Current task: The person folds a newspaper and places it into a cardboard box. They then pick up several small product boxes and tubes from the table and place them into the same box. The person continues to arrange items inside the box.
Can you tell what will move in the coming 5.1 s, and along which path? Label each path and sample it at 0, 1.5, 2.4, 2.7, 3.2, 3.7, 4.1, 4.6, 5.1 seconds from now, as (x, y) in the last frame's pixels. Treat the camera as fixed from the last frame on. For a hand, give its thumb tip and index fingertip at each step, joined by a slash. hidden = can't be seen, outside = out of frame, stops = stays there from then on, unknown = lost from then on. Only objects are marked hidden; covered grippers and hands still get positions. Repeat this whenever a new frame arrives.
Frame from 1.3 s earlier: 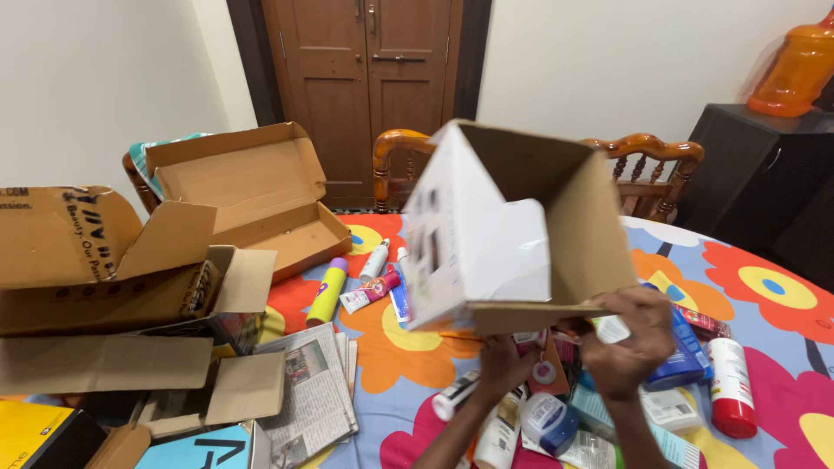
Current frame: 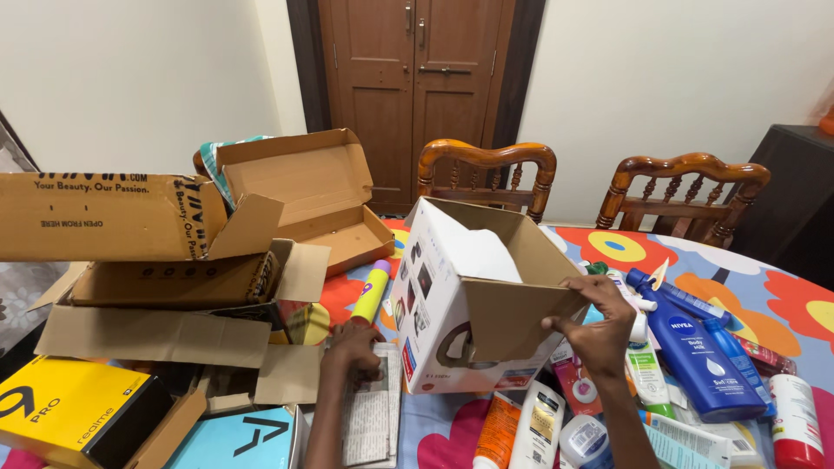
white printed cardboard box: (480, 300) (424, 299) (424, 339) (418, 373) stops
folded newspaper: (369, 406) (246, 300) (297, 251) (405, 259) (443, 280) (457, 301) (436, 310) (427, 297) (412, 288)
left hand: (374, 376)/(379, 343) (239, 302)/(196, 303) (272, 280)/(256, 274) (352, 274)/(361, 260) (423, 285)/(410, 250) (434, 289)/(424, 273) (437, 290)/(417, 267) (422, 283)/(415, 266) (401, 282)/(392, 263)
right hand: (545, 319)/(564, 284) (486, 336)/(488, 317) (437, 353)/(455, 302) (438, 278)/(444, 255) (474, 289)/(478, 264) (473, 288)/(490, 244) (405, 272)/(415, 213) (448, 269)/(496, 205) (465, 282)/(469, 258)

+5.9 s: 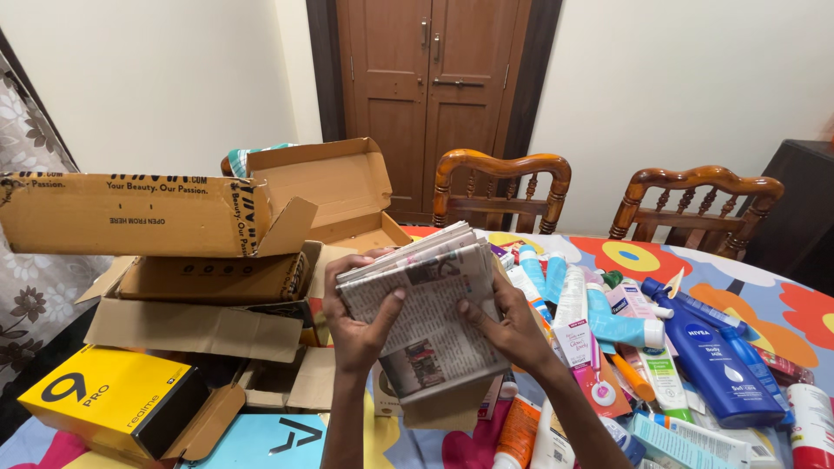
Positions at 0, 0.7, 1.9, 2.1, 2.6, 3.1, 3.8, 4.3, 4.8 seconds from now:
white printed cardboard box: (446, 401) (446, 401) (446, 401) (446, 401) (446, 401) (448, 334) (442, 335) (436, 363) (448, 373)
folded newspaper: (424, 313) (404, 303) (434, 292) (419, 286) (450, 306) (532, 246) (507, 250) (468, 297) (447, 358)
left hand: (401, 295)/(371, 265) (351, 270)/(328, 252) (386, 282)/(349, 270) (375, 272)/(339, 259) (424, 271)/(391, 247) (445, 315)/(436, 266) (368, 280)/(335, 265) (383, 297)/(358, 341) (388, 286)/(374, 264)
right hand: (462, 308)/(460, 268) (517, 296)/(470, 284) (494, 314)/(511, 291) (483, 319)/(485, 293) (483, 292)/(479, 287) (567, 244)/(559, 238) (519, 254)/(516, 245) (485, 293)/(481, 284) (481, 325)/(481, 306)

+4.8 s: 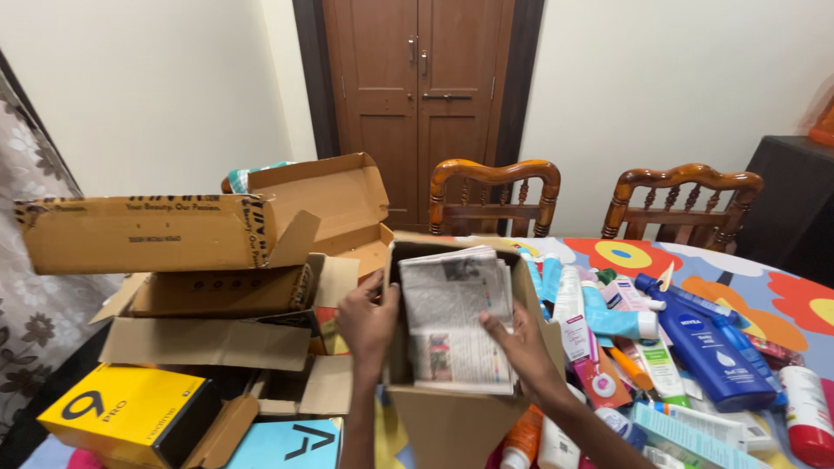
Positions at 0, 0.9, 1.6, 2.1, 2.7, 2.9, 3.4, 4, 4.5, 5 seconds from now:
white printed cardboard box: (456, 352) (438, 334) (425, 308) (435, 294) stops
folded newspaper: (456, 320) (410, 321) (401, 309) stops
turquoise OPPO phone box: (287, 444) (287, 444) (287, 444) (287, 444) (303, 446) (307, 448) (386, 370) (423, 349) (440, 290) (480, 294)
left hand: (394, 285)/(380, 266) (377, 300)/(365, 273) (386, 300)/(353, 266) (285, 311)/(283, 304) (230, 421)/(224, 453) (259, 427)/(227, 420) (322, 413)/(309, 339) (382, 387)/(373, 294) (404, 364)/(345, 285) (496, 408)/(436, 353)
right hand: (483, 316)/(482, 299) (437, 304)/(442, 308) (422, 293)/(444, 303) (329, 366)/(328, 346) outside/(323, 404) outside/(322, 400) (447, 385)/(406, 352) (487, 422)/(472, 317) (573, 319)/(476, 337) (531, 315)/(506, 308)

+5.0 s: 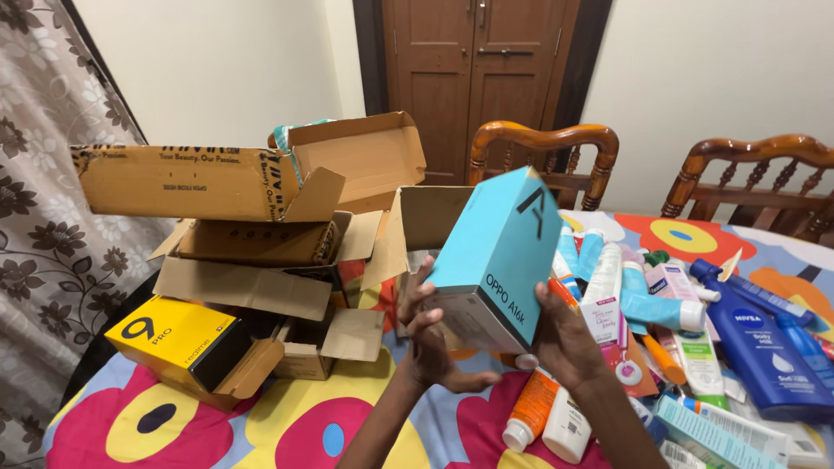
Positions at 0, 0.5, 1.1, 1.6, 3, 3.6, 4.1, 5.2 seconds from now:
white printed cardboard box: (424, 241) (447, 258) (431, 282) (457, 284) (458, 288) (446, 287) (443, 276) (423, 275)
turquoise OPPO phone box: (495, 261) (533, 220) (470, 257) (434, 262) (436, 283) (415, 267) stops
left hand: (494, 371)/(437, 311) (412, 206)/(403, 192) (401, 239)/(387, 209) (395, 244)/(385, 223) (401, 255)/(397, 223) (390, 250)/(378, 224) (388, 240)/(377, 223) (597, 333)/(581, 287)
right hand: (546, 288)/(524, 279) (557, 254)/(547, 240) (501, 260)/(509, 249) (456, 248)/(455, 261) (460, 270)/(457, 270) (485, 242)/(478, 232) (621, 287)/(614, 283) (751, 320)/(734, 315)

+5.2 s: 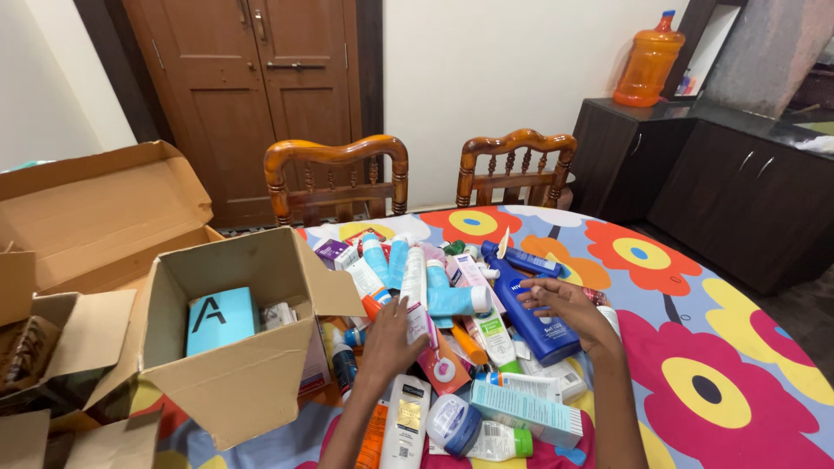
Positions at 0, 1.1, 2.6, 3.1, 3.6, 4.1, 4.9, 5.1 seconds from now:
white printed cardboard box: (237, 332) (237, 332) (254, 380) (253, 378) (249, 369) (243, 374) (209, 386) (201, 380)
turquoise OPPO phone box: (219, 322) (219, 322) (198, 362) (197, 364) (175, 355) stops
pink and white product carton: (434, 352) (422, 331) (277, 341) (285, 336) (285, 384) (272, 382) (262, 384) (259, 378)
left hand: (427, 337)/(405, 296) (321, 275)/(315, 245) (224, 382)/(217, 334) (230, 377)/(212, 341) (272, 318)/(273, 318) (273, 330)/(268, 305) (268, 349)/(261, 318) (271, 353)/(268, 312)
right hand: (534, 289)/(524, 287) (438, 359)/(426, 330) (288, 374)/(294, 309) (292, 363)/(302, 339) (273, 371)/(286, 358) (274, 381)/(280, 375) (452, 284)/(447, 276) (365, 351)/(350, 328)

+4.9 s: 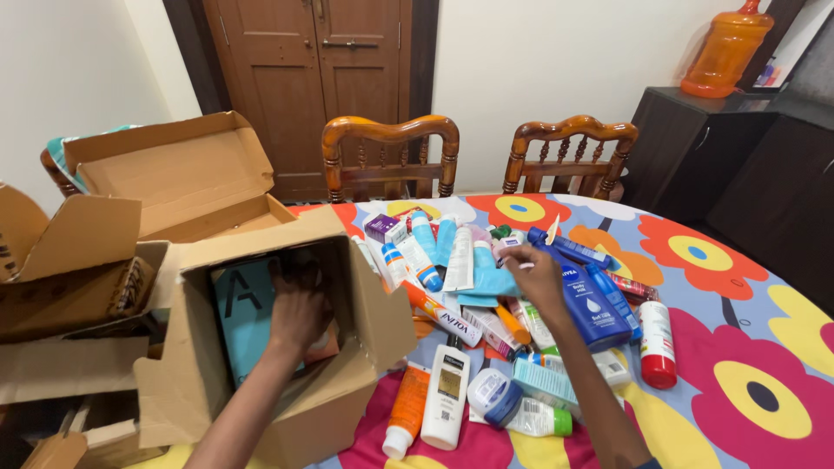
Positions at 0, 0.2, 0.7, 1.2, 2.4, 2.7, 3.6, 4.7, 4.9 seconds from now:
white printed cardboard box: (276, 339) (272, 331) (254, 324) (255, 324) (277, 280) (277, 237) (316, 173) (258, 298) (253, 293)
pink and white product carton: (322, 341) (320, 335) (314, 329) (314, 328) (311, 290) (311, 290) (311, 290) hidden hidden
yellow bottle with purple cap: hidden hidden hidden hidden hidden hidden hidden (356, 323) (375, 300)
left hand: (328, 311)/(323, 282) (330, 314)/(329, 277) (326, 315)/(328, 278) (325, 314)/(328, 276) (293, 338)/(293, 329) (309, 265)/(297, 249) (322, 246)/(334, 227) (288, 312)/(287, 282) (347, 321)/(352, 292)
right hand: (502, 264)/(497, 256) (416, 320)/(403, 297) (353, 340)/(354, 302) (380, 320)/(365, 294) (358, 297)/(354, 278) (361, 304)/(350, 275) (275, 305)/(279, 280) (357, 298)/(343, 285) (373, 287)/(365, 276)

